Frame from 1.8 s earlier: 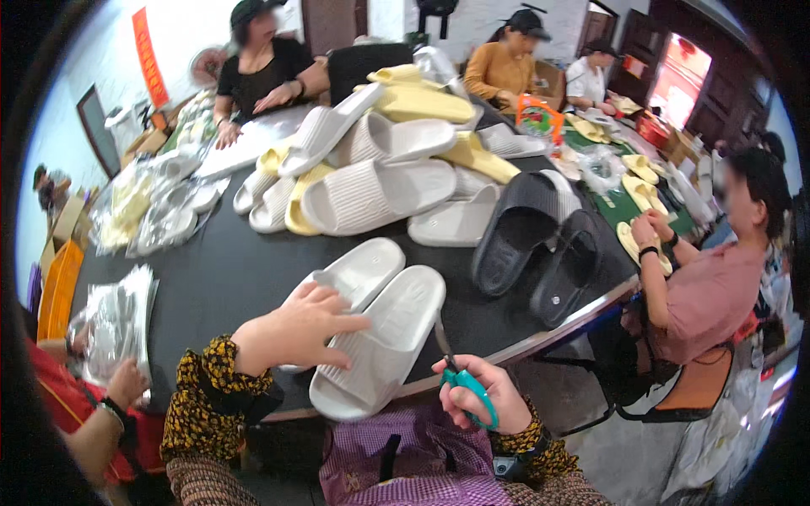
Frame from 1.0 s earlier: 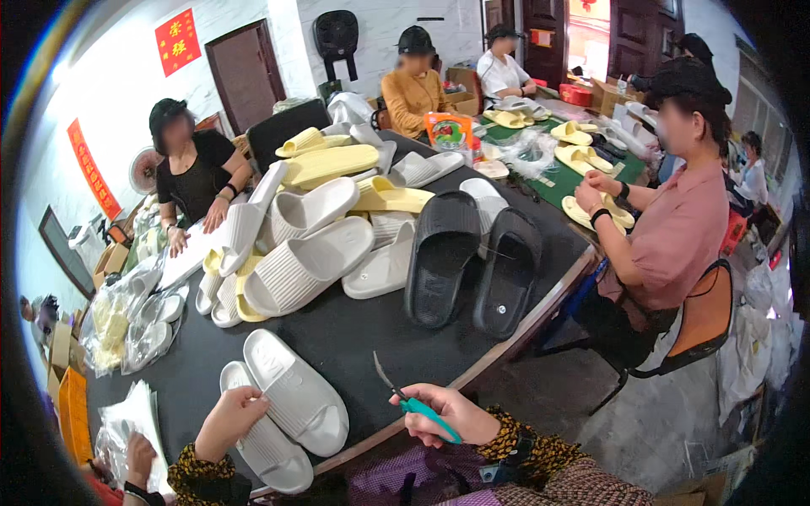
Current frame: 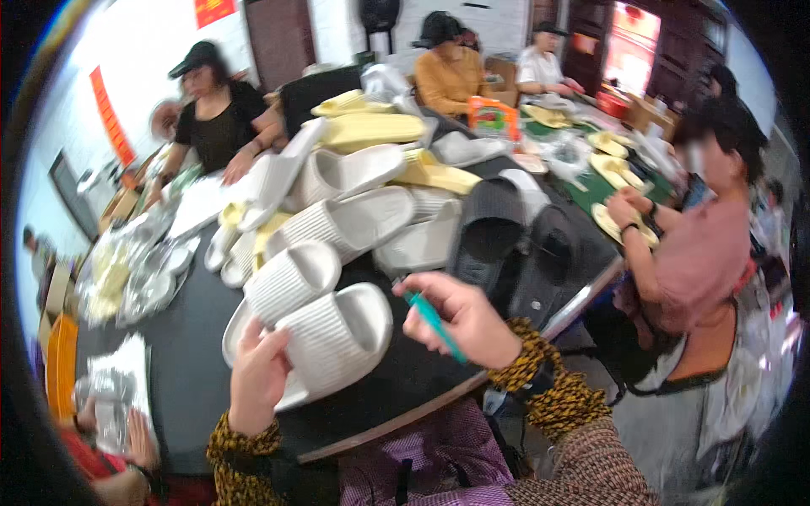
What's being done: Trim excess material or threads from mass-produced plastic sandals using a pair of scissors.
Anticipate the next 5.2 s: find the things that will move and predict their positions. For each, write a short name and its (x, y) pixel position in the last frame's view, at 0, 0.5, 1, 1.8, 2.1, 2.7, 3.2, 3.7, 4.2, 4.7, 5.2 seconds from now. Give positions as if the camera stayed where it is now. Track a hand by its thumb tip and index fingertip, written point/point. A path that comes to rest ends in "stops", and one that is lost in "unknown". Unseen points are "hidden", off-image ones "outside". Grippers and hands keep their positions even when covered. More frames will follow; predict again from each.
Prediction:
teal-handled scissors: (424, 312) (348, 315) (348, 325) (351, 331) (349, 332) (350, 331) (353, 329) (353, 325) (350, 314) stops
light grey ribbed sandal: (281, 293) (219, 288) (210, 290) (222, 282) (228, 281) (229, 277) (233, 276) (239, 275) (254, 278) (266, 275) (267, 277)
light grey ribbed sandal: (327, 344) (280, 310) (273, 308) (286, 316) (291, 320) (291, 318) (295, 321) (297, 324) (298, 337) stops
left hand: (283, 331)/(281, 300) (237, 316)/(225, 295) (230, 325)/(210, 302) (246, 329)/(225, 299) (253, 331)/(229, 301) (256, 336)/(227, 300) (265, 337)/(233, 302) (270, 339)/(238, 302) (267, 338)/(255, 307) (261, 333)/(259, 308) (267, 338)/(264, 309)
right hand: (409, 324)/(399, 284) (345, 337)/(342, 299) (349, 344)/(344, 312) (353, 344)/(347, 316) (351, 344)/(344, 314) (352, 345)/(344, 313) (353, 345)/(347, 311) (355, 339)/(349, 308) (357, 331)/(350, 295) (354, 338)/(345, 300) (346, 339)/(343, 298)

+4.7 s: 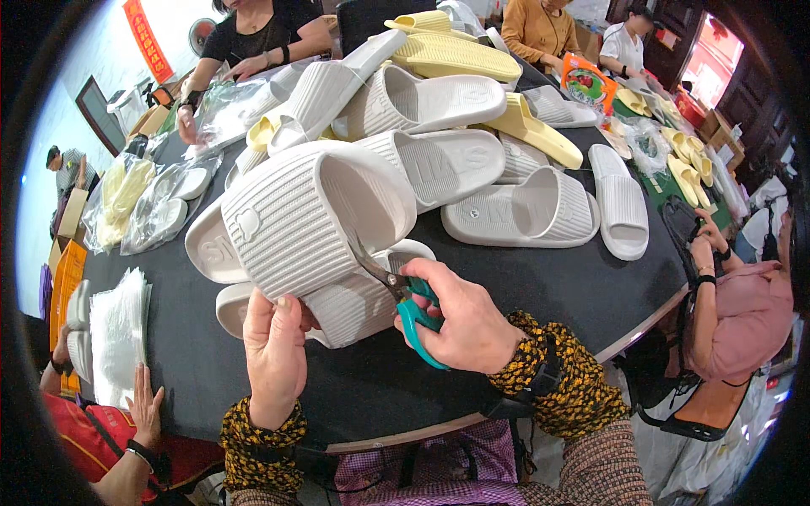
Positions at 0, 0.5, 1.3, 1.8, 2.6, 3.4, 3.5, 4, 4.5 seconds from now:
teal-handled scissors: (405, 295) (405, 296) (418, 298) (429, 295) (434, 293) (445, 246) (443, 245) (451, 240) (453, 234)
light grey ribbed sandal: (301, 219) (302, 221) (311, 226) (313, 230) (313, 232) (298, 227) (297, 227) (302, 235) (303, 236)
light grey ribbed sandal: (335, 304) (332, 306) (331, 311) (330, 313) (331, 317) (350, 303) (348, 305) (358, 307) (358, 307)
left hand: (283, 302)/(284, 265) (291, 309)/(292, 267) (299, 308)/(303, 276) (309, 317)/(310, 286) (317, 324)/(316, 292) (319, 317)/(303, 271) (322, 317)/(305, 271) (344, 328)/(328, 283) (349, 331)/(333, 285)
right hand: (409, 322)/(408, 271) (399, 323)/(407, 269) (407, 326)/(415, 267) (412, 323)/(422, 263) (416, 315)/(433, 257) (447, 267)/(459, 223) (445, 269)/(457, 224) (454, 265)/(466, 220) (456, 260)/(472, 211)

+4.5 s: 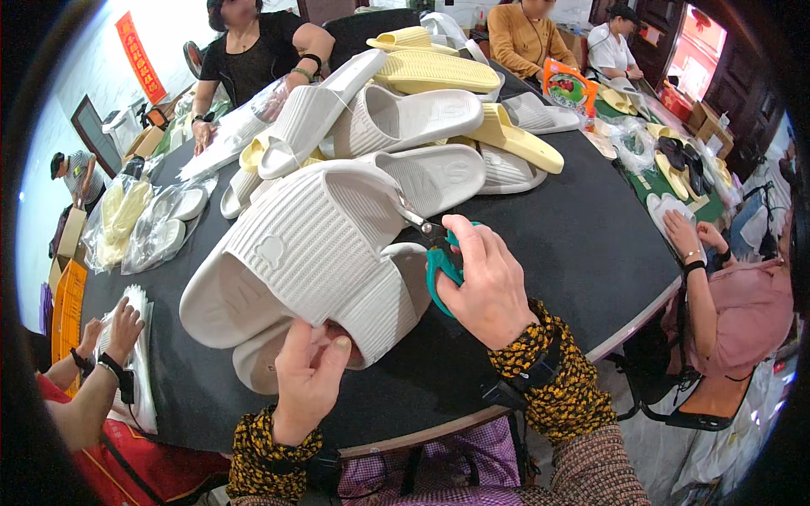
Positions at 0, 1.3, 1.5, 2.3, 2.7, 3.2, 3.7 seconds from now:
teal-handled scissors: (435, 243) (463, 243) (485, 224) (528, 200) (479, 209) (454, 222) (465, 230)
light grey ribbed sandal: (294, 250) (317, 242) (328, 235) (418, 258) (398, 288) (375, 298) (388, 291)
light grey ribbed sandal: (348, 316) (361, 333) (372, 345) (349, 355) (348, 373) (331, 367) (361, 344)
left hand: (340, 339)/(324, 296) (348, 333)/(339, 298) (357, 336)/(357, 295) (330, 425)/(355, 389) (289, 408)/(302, 374) (288, 420)/(265, 356) (312, 412)/(278, 336)
right hand: (440, 268)/(451, 220) (434, 257)/(451, 212) (463, 235)/(474, 199) (515, 204)/(516, 178) (466, 220)/(468, 197) (444, 235)/(447, 205) (468, 242)/(478, 218)

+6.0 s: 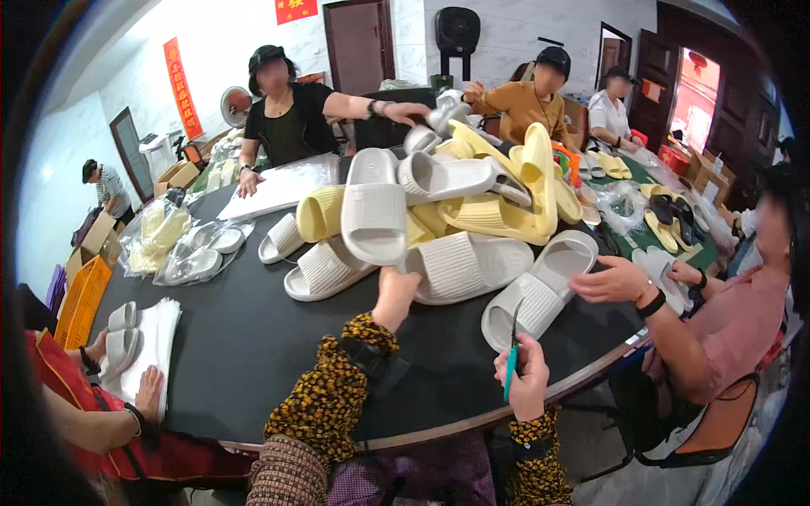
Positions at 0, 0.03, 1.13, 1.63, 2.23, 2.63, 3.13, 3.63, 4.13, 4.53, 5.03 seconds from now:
teal-handled scissors: (513, 350) (512, 351) (518, 352) (513, 353) (527, 350) (541, 345) (535, 355) stops
large grey ribbed sandal: (466, 266) (466, 266) (466, 266) (466, 266) (466, 266) (466, 266) (466, 266) (512, 240) (590, 259) (574, 293) (574, 293)
large grey ribbed sandal: (542, 288) (542, 288) (542, 288) (542, 288) (542, 288) (542, 288) (542, 288) (542, 288) (598, 306) (615, 315) (615, 315)
grey ribbed sandal: (376, 206) (379, 208) (422, 193) (422, 193) (422, 193) (422, 193) (422, 193) (422, 193) (422, 193) (437, 206) (419, 246)
yellow ribbed sandal: hidden hidden (376, 293) (383, 300) (433, 326) (446, 335) (456, 344) stops
left hand: (419, 273)/(410, 255) (421, 274)/(413, 256) (424, 305)/(421, 289) (356, 256)/(343, 247) (401, 284)/(384, 269) (400, 308)/(393, 281) (436, 314)/(431, 275) (500, 237)/(487, 224) (558, 226)/(549, 198) (452, 258)/(439, 256) (463, 278)/(448, 268)
right hand: (499, 360)/(514, 336) (499, 360)/(514, 335) (505, 358)/(520, 334) (500, 360)/(514, 336) (511, 355)/(531, 333) (524, 346)/(541, 329) (520, 353)/(537, 333) (516, 359)/(534, 338) (512, 362)/(531, 340) (515, 361)/(532, 340) (518, 357)/(531, 340)

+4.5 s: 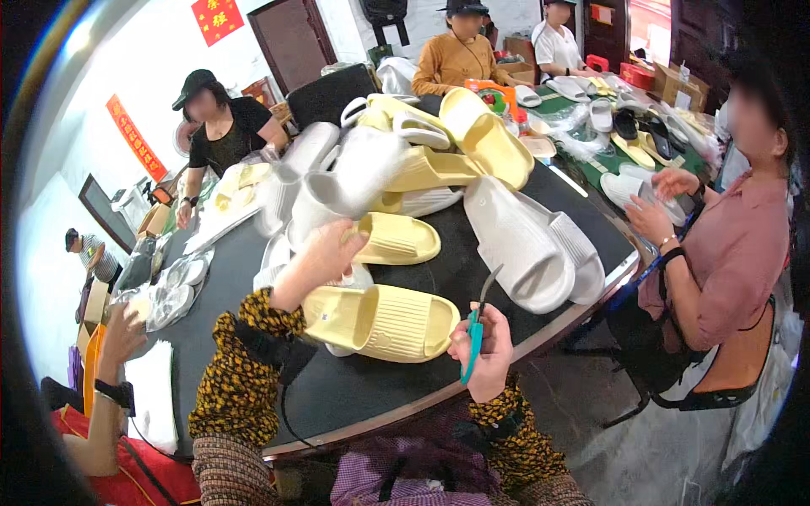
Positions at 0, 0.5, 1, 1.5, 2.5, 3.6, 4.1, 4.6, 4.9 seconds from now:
teal-handled scissors: (476, 326) (480, 321) (489, 320) (487, 322) (317, 287) (409, 249) (382, 231) (357, 263) (364, 274)
grey ribbed sandal: (348, 187) (325, 235) (325, 235) (325, 235) (325, 235) (373, 235) stops
yellow ribbed sandal: (377, 323) (377, 323) (377, 323) (314, 253) (260, 308) (292, 325) (297, 351) (311, 374) (314, 378)
yellow ribbed sandal: (380, 240) (380, 240) (420, 237) (323, 102) (243, 270) (277, 274) (289, 282) (318, 304) (326, 299)
left hand: (367, 237)/(360, 237) (387, 254)/(379, 245) (395, 237)/(398, 242) (243, 150)/(270, 134) (217, 298)/(218, 289) (256, 308)/(254, 289) (272, 318)/(270, 294) (281, 324)/(294, 322) (275, 320)/(286, 317)
right hand: (457, 332)/(476, 305) (462, 328)/(478, 304) (471, 320)/(487, 299) (466, 319)/(483, 296) (316, 299)/(311, 259) (408, 253)/(411, 229) (367, 243)/(377, 208) (345, 272)/(356, 242) (356, 280)/(363, 256)

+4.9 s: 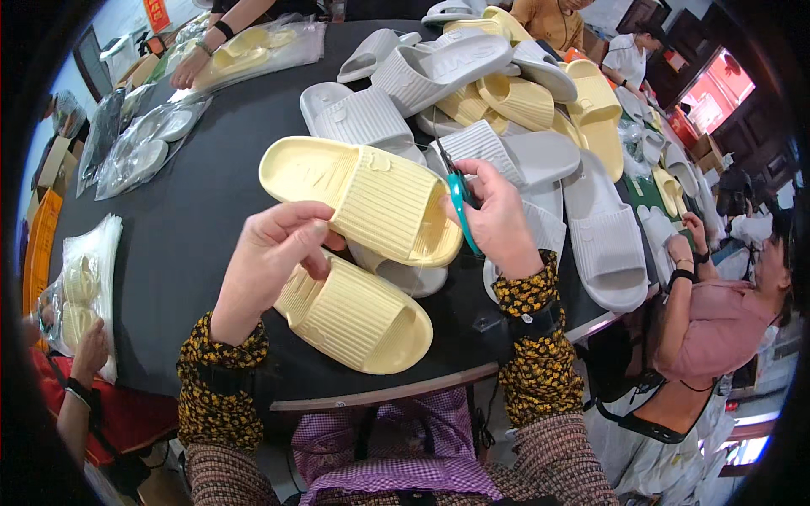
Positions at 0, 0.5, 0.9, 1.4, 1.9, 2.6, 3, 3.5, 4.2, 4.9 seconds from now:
teal-handled scissors: (456, 192) (470, 216) (479, 186) (403, 246) (404, 254) (401, 250) (401, 251) (402, 251) (412, 242) (410, 236)
yellow ribbed sandal: (348, 314) (339, 309) (323, 248) (303, 217) (311, 221) (308, 232) (311, 238) (312, 238) (306, 243) (306, 254)
yellow ribbed sandal: (362, 200) (372, 228) (285, 171) (235, 149) (252, 144) (259, 141) (269, 141) (271, 144) (285, 142) (304, 154)
left hand: (318, 219)/(332, 216) (370, 294)/(377, 255) (307, 214)/(308, 182) (275, 205)/(262, 172) (276, 210)/(263, 171) (290, 227)/(266, 176) (297, 236)/(272, 185) (298, 236)/(275, 183) (263, 217)/(268, 182) (293, 224)/(304, 201)
right hand: (445, 195)/(458, 168) (460, 234)/(453, 195) (450, 202)/(462, 163) (396, 272)/(407, 221) (398, 278)/(402, 231) (396, 275)/(401, 225) (395, 273)/(402, 223) (395, 271)/(401, 222) (398, 268)/(403, 215) (401, 259)/(412, 209)

